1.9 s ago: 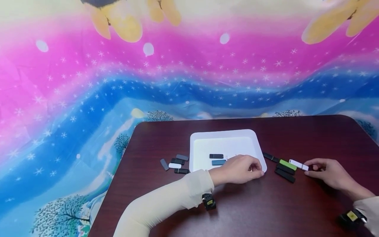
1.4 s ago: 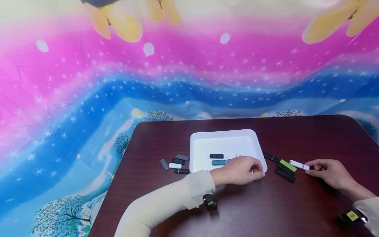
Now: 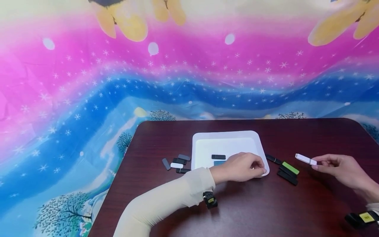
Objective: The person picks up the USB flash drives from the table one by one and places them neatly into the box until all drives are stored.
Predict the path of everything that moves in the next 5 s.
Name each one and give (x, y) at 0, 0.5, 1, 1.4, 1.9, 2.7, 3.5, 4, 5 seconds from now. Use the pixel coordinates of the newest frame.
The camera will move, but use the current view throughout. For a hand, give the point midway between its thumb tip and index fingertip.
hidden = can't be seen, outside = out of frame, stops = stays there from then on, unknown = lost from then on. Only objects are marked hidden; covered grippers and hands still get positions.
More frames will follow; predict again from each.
white USB flash drive: (306, 159) (301, 156) (292, 155) (285, 151) (273, 150) (252, 147) (234, 146) (233, 149) (234, 151)
left hand: (267, 173) (263, 168) (256, 166) (249, 163) (241, 159) (230, 155) (222, 154) (221, 156) (222, 158)
right hand: (316, 164) (311, 160) (303, 158) (296, 156) (283, 154) (260, 151) (240, 148) (238, 150) (240, 153)

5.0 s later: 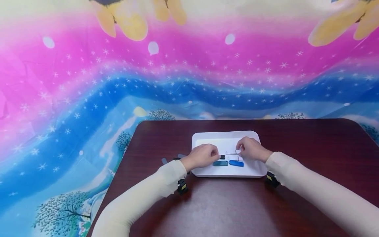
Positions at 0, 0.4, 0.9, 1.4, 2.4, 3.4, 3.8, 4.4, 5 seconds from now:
left hand: (221, 158) (222, 158) (222, 153) (218, 154) (197, 149) (167, 152) (163, 158) (164, 162) (166, 159)
right hand: (240, 153) (239, 149) (236, 146) (234, 150) (223, 157) (213, 162) (210, 164) (204, 165) (202, 166)

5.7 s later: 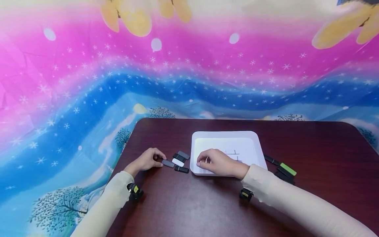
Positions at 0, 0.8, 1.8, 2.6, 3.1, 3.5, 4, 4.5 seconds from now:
gray USB flash drive: (168, 163) (169, 164) (166, 157) (166, 147) (171, 143) (175, 139) (183, 139) (191, 138)
left hand: (166, 163) (167, 164) (164, 158) (163, 149) (168, 144) (172, 140) (179, 140) (188, 139)
right hand: (199, 165) (199, 166) (197, 163) (197, 157) (202, 155) (206, 153) (213, 150) (219, 148)

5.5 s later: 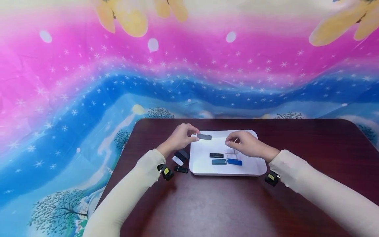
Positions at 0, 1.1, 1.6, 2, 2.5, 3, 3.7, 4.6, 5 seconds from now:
gray USB flash drive: (204, 136) (215, 145) (216, 149) stops
left hand: (201, 137) (214, 145) (214, 148) (214, 151) (214, 146) (214, 143) (213, 141) (224, 146) (230, 150)
right hand: (228, 144) (233, 145) (233, 147) (232, 150) (233, 151) (233, 150) (233, 150) (246, 151) (254, 151)

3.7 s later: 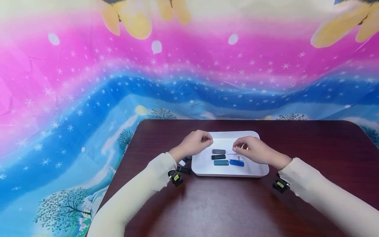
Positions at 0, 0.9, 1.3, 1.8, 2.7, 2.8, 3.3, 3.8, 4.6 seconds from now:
left hand: (215, 142) (226, 146) (232, 151) (240, 157) (253, 165) (254, 167) (259, 170) (262, 175) (270, 181)
right hand: (235, 150) (248, 152) (256, 152) (270, 152) (293, 160) (294, 161) (299, 171) stops

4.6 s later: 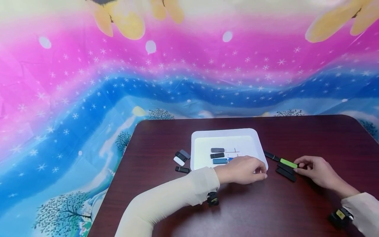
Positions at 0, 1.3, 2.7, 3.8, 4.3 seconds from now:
green USB flash drive: (288, 163) (292, 160) (294, 151) (287, 149) (279, 147)
left hand: (269, 177) (271, 174) (264, 165) (250, 157) (244, 154)
right hand: (298, 167) (301, 162) (303, 154) (297, 151) (289, 149)

